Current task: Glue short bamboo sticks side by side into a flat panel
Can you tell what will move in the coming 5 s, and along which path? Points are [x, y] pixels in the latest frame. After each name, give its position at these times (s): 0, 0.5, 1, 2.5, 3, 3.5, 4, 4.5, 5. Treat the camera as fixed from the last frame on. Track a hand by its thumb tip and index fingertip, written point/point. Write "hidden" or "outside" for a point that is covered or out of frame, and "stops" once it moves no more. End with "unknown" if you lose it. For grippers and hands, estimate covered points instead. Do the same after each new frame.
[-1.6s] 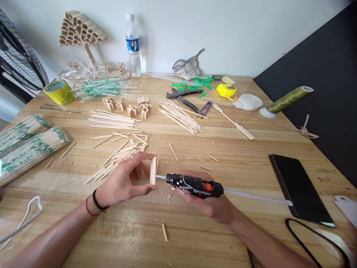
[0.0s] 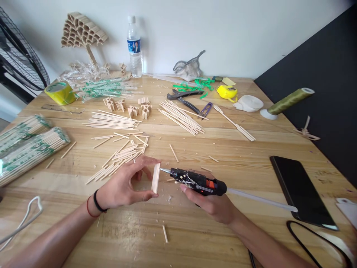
black hot glue gun: [198, 182] [197, 180] [196, 178] [187, 142] [184, 176] [183, 180] stops
short bamboo stick: [173, 153] [173, 153] [173, 153] [170, 151] [159, 179] stops
right hand: [181, 184]/[191, 195] [182, 183]/[189, 193] [180, 178]/[189, 187] [169, 162]/[172, 147] [159, 192]/[164, 165] [160, 195]/[168, 177] [160, 194]/[169, 177] [160, 196]/[169, 179] [161, 194]/[168, 175]

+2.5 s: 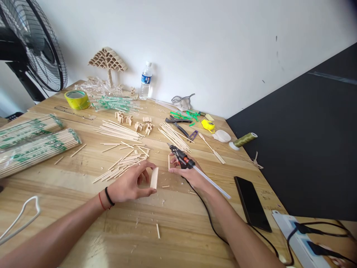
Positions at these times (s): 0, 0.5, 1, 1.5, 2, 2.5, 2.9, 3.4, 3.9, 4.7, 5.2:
black hot glue gun: [182, 157] [179, 181] [178, 185] [178, 186] [178, 186] [178, 185] [178, 186] [180, 184] [182, 178] [144, 221] [140, 227]
flat panel of glued bamboo sticks: [154, 178] [156, 181] [156, 182] [157, 183] [157, 183] [158, 182] [157, 183] [157, 182] [146, 195] [122, 227] [122, 226]
short bamboo stick: [169, 162] [162, 181] [162, 181] [162, 182] [162, 182] [162, 182] [162, 183] [162, 181] hidden hidden hidden
left hand: [155, 191]/[156, 170] [157, 193]/[159, 172] [155, 194]/[161, 173] [155, 194]/[162, 174] [156, 194]/[162, 173] [157, 194]/[162, 173] [158, 195]/[162, 174] [158, 193]/[160, 172] [142, 206]/[149, 182] [122, 235]/[127, 212] [125, 234]/[128, 211]
right hand: [167, 171]/[170, 159] [160, 192]/[164, 172] [159, 196]/[167, 181] [159, 195]/[167, 182] [159, 196]/[168, 184] [160, 195]/[167, 180] [161, 195]/[166, 180] [162, 192]/[168, 179] [169, 181]/[169, 177] [135, 238]/[137, 220] [135, 237]/[133, 223]

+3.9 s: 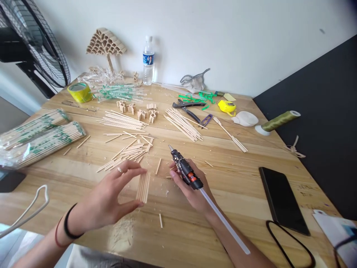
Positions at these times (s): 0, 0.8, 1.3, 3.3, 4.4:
black hot glue gun: [186, 169] [145, 212] [141, 216] [149, 206] [158, 198]
flat panel of glued bamboo sticks: [143, 187] [123, 215] stops
left hand: [140, 198]/[147, 174] [124, 223]/[128, 202] [126, 222]/[128, 201] [124, 222]/[129, 200] [124, 225]/[127, 200]
right hand: [171, 172]/[171, 168] [136, 226]/[137, 210] [137, 225]/[134, 213] [137, 220]/[133, 209] [144, 206]/[148, 206]

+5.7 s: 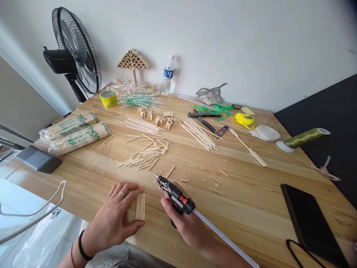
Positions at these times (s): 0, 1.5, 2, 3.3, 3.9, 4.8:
black hot glue gun: [175, 195] [185, 185] [183, 190] [180, 201] [179, 200] [181, 197]
flat panel of glued bamboo sticks: [141, 207] [146, 182] stops
left hand: [141, 216]/[145, 190] [147, 193]/[149, 169] [142, 194]/[143, 172] [142, 193]/[144, 172] [142, 194]/[145, 172] [143, 195]/[146, 174]
right hand: [163, 196]/[168, 203] [176, 183]/[185, 191] [172, 193]/[183, 198] [168, 204]/[179, 209] [168, 203]/[178, 209] [168, 202]/[176, 207]

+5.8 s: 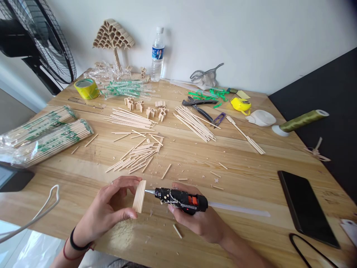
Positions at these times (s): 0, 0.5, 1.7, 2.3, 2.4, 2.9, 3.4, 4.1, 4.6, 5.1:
black hot glue gun: [181, 199] [181, 197] [186, 169] [173, 169] [171, 170] [172, 184] [143, 209] [148, 200] [144, 207] [141, 210]
flat panel of glued bamboo sticks: [139, 196] [140, 197] [139, 198] [119, 211] [119, 211] [120, 213] [124, 212] stops
short bamboo stick: [166, 171] [166, 171] [166, 171] [166, 171] [164, 171] [158, 182] [130, 212] [123, 213] [125, 211] [120, 215]
left hand: [136, 213]/[139, 185] [137, 214]/[139, 184] [138, 215]/[140, 188] [120, 223]/[120, 200] [120, 222]/[120, 201] [122, 224]/[122, 202] [125, 222]/[125, 202] [127, 219]/[128, 200] stops
right hand: [168, 208]/[173, 210] [169, 205]/[175, 208] [172, 176]/[184, 176] [162, 178]/[171, 175] [161, 178]/[168, 173] [154, 193]/[163, 181] [133, 222]/[133, 205] [136, 207]/[136, 201] [139, 221]/[137, 207] [138, 220]/[133, 206]

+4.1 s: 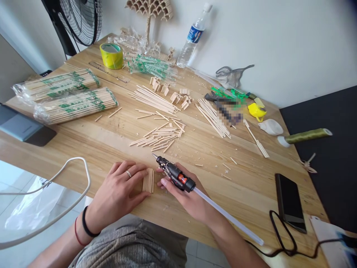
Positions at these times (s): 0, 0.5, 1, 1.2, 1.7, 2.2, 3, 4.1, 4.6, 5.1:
black hot glue gun: [175, 174] [167, 181] [164, 182] [163, 183] [219, 146] [178, 143] [172, 181] [168, 177] [174, 174] [191, 166]
short bamboo stick: [153, 181] [153, 180] [153, 182] [153, 182] [201, 147] stops
short bamboo stick: [168, 147] [168, 147] [168, 147] [168, 147] [168, 147] [168, 148] [157, 180] [152, 178] [155, 168] [167, 166]
right hand: [163, 179]/[161, 174] [160, 192]/[161, 180] [159, 191]/[158, 178] [159, 192]/[158, 179] [197, 153]/[207, 147] [165, 153]/[175, 145] [161, 191]/[162, 176] [158, 188]/[157, 177] [160, 184]/[160, 174] [173, 171]/[173, 164]

